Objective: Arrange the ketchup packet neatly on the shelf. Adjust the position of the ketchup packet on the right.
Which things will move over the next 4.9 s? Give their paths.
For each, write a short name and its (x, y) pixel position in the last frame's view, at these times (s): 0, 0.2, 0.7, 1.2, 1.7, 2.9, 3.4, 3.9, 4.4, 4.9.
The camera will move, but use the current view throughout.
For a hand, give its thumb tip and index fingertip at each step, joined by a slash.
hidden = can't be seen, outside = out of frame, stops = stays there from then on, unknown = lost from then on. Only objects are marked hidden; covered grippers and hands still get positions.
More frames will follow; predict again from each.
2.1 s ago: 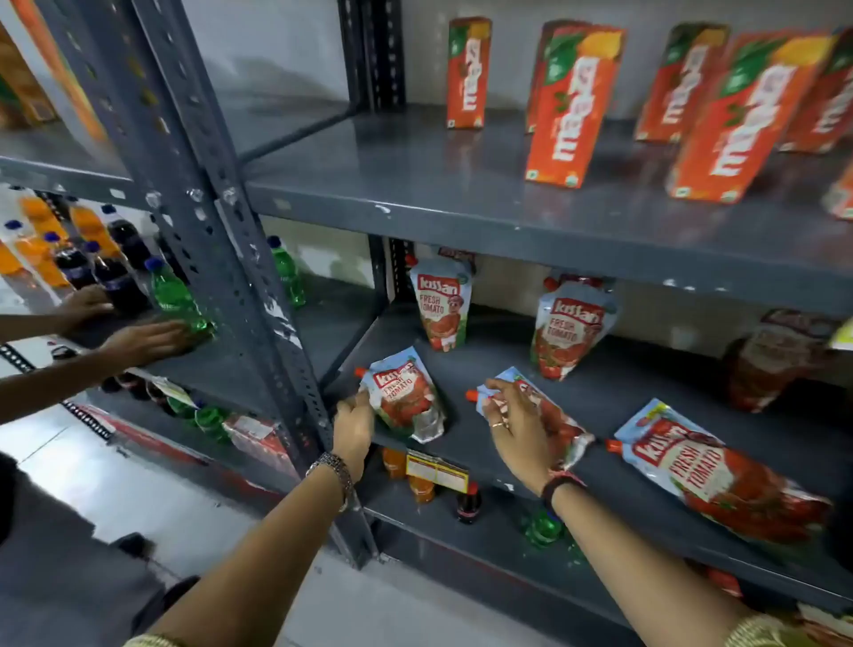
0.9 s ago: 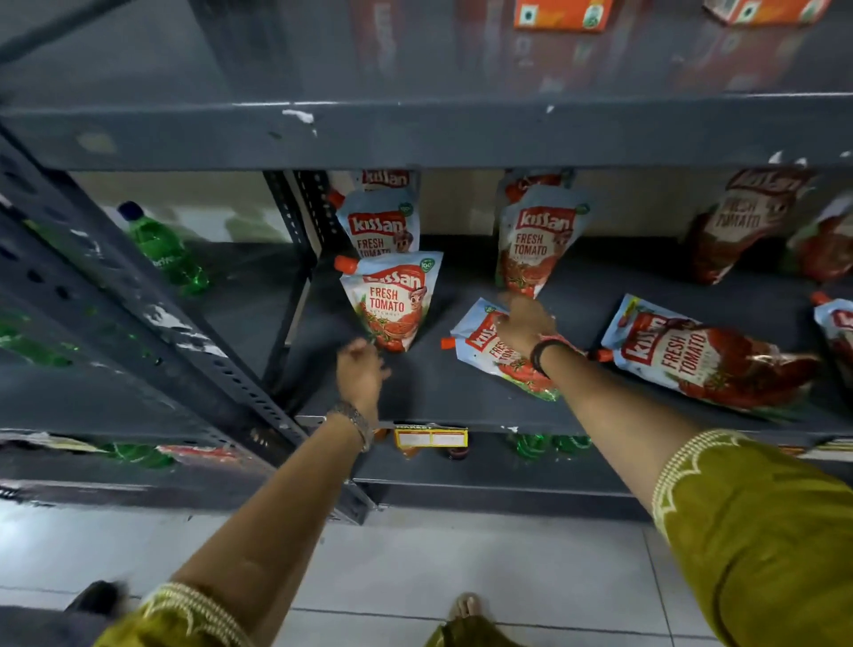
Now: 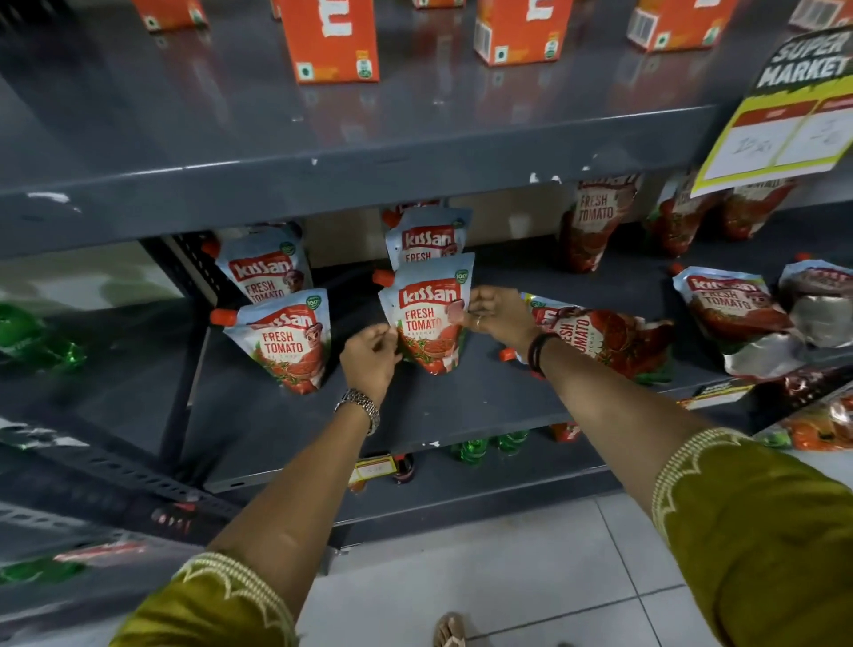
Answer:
large Kissan ketchup pouch: (597, 340) (597, 340) (591, 344) (638, 254) (663, 266) stops
large Kissan ketchup pouch: (732, 317) (732, 317) (732, 317) (732, 317) (728, 322) (762, 245) (800, 249) stops
large Kissan ketchup pouch: (818, 302) (818, 302) (818, 302) (818, 302) (818, 302) (818, 302) (818, 302) (828, 299) outside (838, 250)
left hand: (393, 334)/(391, 331) (394, 354)/(392, 350) (583, 366)/(580, 374) (608, 269)/(597, 269) (652, 320)/(634, 329) (729, 287)/(737, 273) (784, 337)/(774, 324) (801, 302)/(782, 310) outside (835, 272)/(847, 270)
right hand: (451, 322)/(455, 312) (510, 324)/(509, 302) (619, 328)/(648, 329) (675, 258)/(668, 257) (770, 293)/(757, 282) (803, 274)/(800, 247) outside outside outside outside

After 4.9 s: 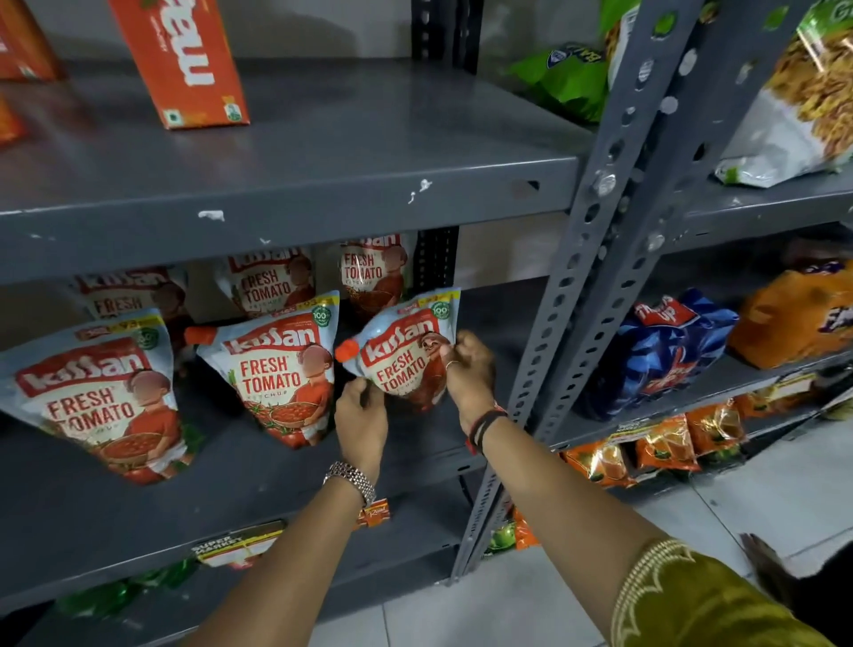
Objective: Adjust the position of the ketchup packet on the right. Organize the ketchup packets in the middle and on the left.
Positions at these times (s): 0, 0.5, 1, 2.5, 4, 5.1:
large Kissan ketchup pouch: (405, 352) (404, 355) (410, 331) (420, 342) stops
left hand: (378, 383)/(389, 381) (373, 380)/(366, 377) (393, 355)/(381, 349) (217, 403)/(237, 399) outside outside
right hand: (448, 346)/(438, 339) (444, 365)/(438, 359) (453, 339)/(420, 348) (321, 414)/(317, 402) (145, 478)/(150, 460) outside

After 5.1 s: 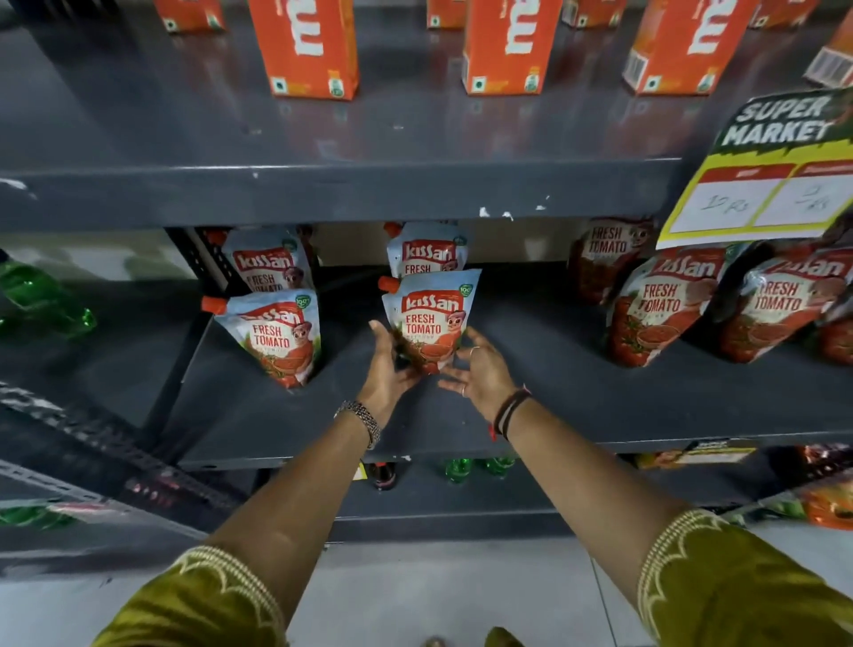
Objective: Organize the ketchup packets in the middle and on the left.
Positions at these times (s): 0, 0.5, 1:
left hand: (376, 318)/(409, 323) (249, 382)/(278, 380) (213, 350)/(255, 343)
right hand: (464, 352)/(460, 330) (384, 383)/(367, 370) (310, 356)/(310, 334)

